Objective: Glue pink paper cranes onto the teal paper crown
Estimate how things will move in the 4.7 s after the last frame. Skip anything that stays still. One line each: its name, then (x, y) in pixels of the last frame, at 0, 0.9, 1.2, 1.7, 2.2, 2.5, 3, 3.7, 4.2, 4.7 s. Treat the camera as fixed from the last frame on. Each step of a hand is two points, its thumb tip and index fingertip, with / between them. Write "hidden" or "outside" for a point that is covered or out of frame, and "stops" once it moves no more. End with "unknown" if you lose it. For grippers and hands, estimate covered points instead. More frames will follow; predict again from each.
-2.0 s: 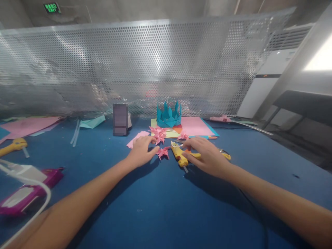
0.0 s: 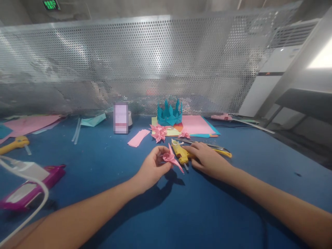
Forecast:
yellow hot glue gun: (182, 154) (189, 150) (189, 150) (189, 150) (189, 149) (189, 151) (190, 150) (191, 148) (191, 149) (181, 157)
pink paper crane: (172, 158) (161, 150) (161, 151) (161, 150) (161, 150) (161, 150) (161, 150) (160, 150) (158, 147) (161, 146)
left hand: (173, 164)/(169, 154) (162, 153)/(162, 146) (162, 153)/(161, 145) (163, 152)/(162, 145) (163, 151)/(162, 146) (162, 152)/(162, 145) (162, 152)/(161, 145) (162, 152)/(162, 145) (159, 150)/(159, 143) (162, 149)/(159, 142)
right hand: (193, 158)/(182, 150) (186, 160)/(184, 160) (185, 161)/(187, 163) (186, 160)/(193, 166) (185, 159)/(193, 165) (185, 160)/(193, 167) (186, 159)/(194, 166) (186, 157)/(194, 165) (187, 156)/(191, 159) (193, 161)/(184, 149)

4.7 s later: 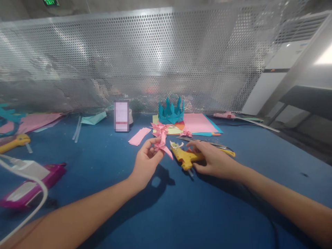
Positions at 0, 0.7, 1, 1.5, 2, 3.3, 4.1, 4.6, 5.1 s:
pink paper crane: (163, 146) (176, 159) (176, 163) (178, 163) (181, 163) (181, 167) (181, 170) (182, 171) (181, 173)
left hand: (164, 150)/(161, 141) (183, 165)/(176, 155) (183, 166)/(179, 159) (183, 167)/(182, 162) (184, 166)/(181, 162) (183, 173)/(186, 163) (185, 174)/(187, 165) (186, 173)/(188, 168) (186, 176)/(187, 169)
right hand: (197, 162)/(188, 148) (190, 165)/(184, 165) (186, 163)/(186, 165) (189, 162)/(197, 166) (194, 162)/(195, 165) (192, 163)/(186, 163) (191, 164)/(186, 166) (192, 165)/(186, 166) (190, 168)/(185, 170)

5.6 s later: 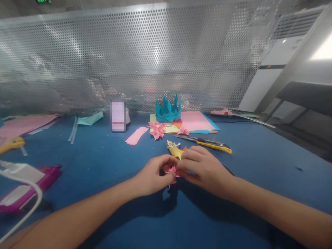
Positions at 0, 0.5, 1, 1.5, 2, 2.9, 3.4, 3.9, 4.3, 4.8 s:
left hand: (175, 177)/(179, 171) (176, 172)/(176, 169) (173, 174)/(174, 174) (169, 176)/(171, 176) (169, 177)/(168, 178) (170, 177)/(173, 175) (171, 173)/(169, 168) (172, 171)/(170, 165) (177, 169)/(169, 163) (178, 170)/(170, 163)
right hand: (179, 169)/(180, 172) (184, 169)/(182, 172) (181, 172)/(181, 173) (179, 172)/(180, 174) (179, 173)/(180, 177) (180, 170)/(180, 173) (181, 167)/(174, 163) (179, 167)/(175, 165) (180, 165)/(176, 165) (179, 162)/(177, 164)

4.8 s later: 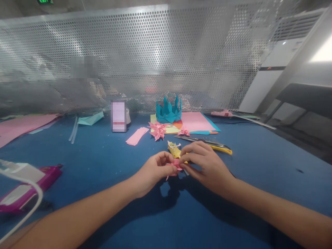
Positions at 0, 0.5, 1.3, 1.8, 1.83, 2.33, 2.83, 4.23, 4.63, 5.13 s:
yellow hot glue gun: (177, 152) (177, 152) (177, 152) (177, 152) (177, 152) (177, 152) (177, 152) (193, 149) (203, 138) (203, 138)
pink paper crane: (175, 166) (174, 165) (187, 131) (181, 131) stops
bunch of pink paper cranes: (158, 131) (158, 131) (158, 131) (158, 131) (158, 131) (156, 129) (150, 138) (158, 172) stops
left hand: (181, 170)/(173, 164) (181, 170)/(173, 158) (160, 152)/(160, 147) (158, 152)/(158, 146) (158, 152)/(158, 146) (153, 150)/(154, 142) (140, 139)/(141, 126) (159, 147)/(160, 148) (156, 136)/(158, 137) (153, 141)/(158, 141)
right hand: (182, 162)/(179, 164) (183, 158)/(180, 162) (194, 124)/(192, 128) (190, 120)/(187, 125) (190, 119)/(187, 124) (161, 126)/(159, 123) (143, 121)/(142, 116) (201, 159)/(189, 148) (197, 154)/(204, 168) (197, 154)/(205, 167)

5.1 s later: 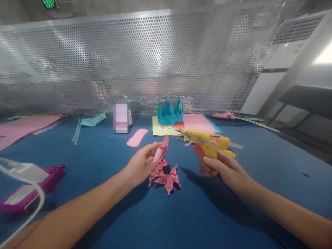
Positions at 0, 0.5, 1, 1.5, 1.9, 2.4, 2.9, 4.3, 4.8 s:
yellow hot glue gun: (209, 142) (207, 142) (206, 142) (203, 152) (199, 157) (198, 159) (198, 159) (201, 156) (198, 157)
left hand: (158, 144)/(163, 144) (163, 154)/(162, 147) (160, 155)/(164, 148) (163, 153)/(161, 147) (164, 154)/(161, 147) (164, 154)/(162, 149) (165, 154)/(163, 149) (165, 156)/(164, 149) (165, 151)/(160, 148)
right hand: (202, 157)/(210, 170) (201, 156)/(211, 168) (200, 156)/(207, 166) (199, 164)/(192, 166) (195, 168)/(191, 173) (193, 168)/(194, 178) (194, 168)/(196, 178) (196, 166)/(202, 175) (199, 165)/(194, 159)

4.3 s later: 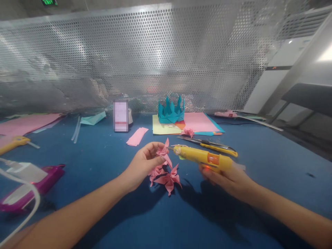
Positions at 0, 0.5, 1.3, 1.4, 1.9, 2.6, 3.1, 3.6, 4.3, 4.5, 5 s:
yellow hot glue gun: (206, 158) (202, 158) (182, 151) stops
pink paper crane: (165, 152) (163, 148) (170, 160) (172, 162) (176, 168) (181, 173) (182, 175) (184, 178) (185, 180) (184, 179) (183, 175)
left hand: (166, 157)/(165, 149) (166, 151)/(161, 148) (175, 162)/(171, 158) (177, 166)/(173, 162) (180, 172)/(178, 168) (185, 179)/(184, 173) (187, 183)/(184, 175) (189, 188)/(188, 179) (188, 183)/(188, 182) (189, 184)/(190, 183) (189, 179)/(186, 177)
right hand: (201, 169)/(206, 179) (203, 167)/(197, 160) (189, 159)/(186, 146) (186, 171)/(181, 150) (189, 169)/(184, 164) (192, 170)/(189, 171) (193, 171)/(190, 173) (195, 174)/(195, 179) (194, 173)/(195, 177) (194, 174)/(194, 177) (193, 174)/(193, 174)

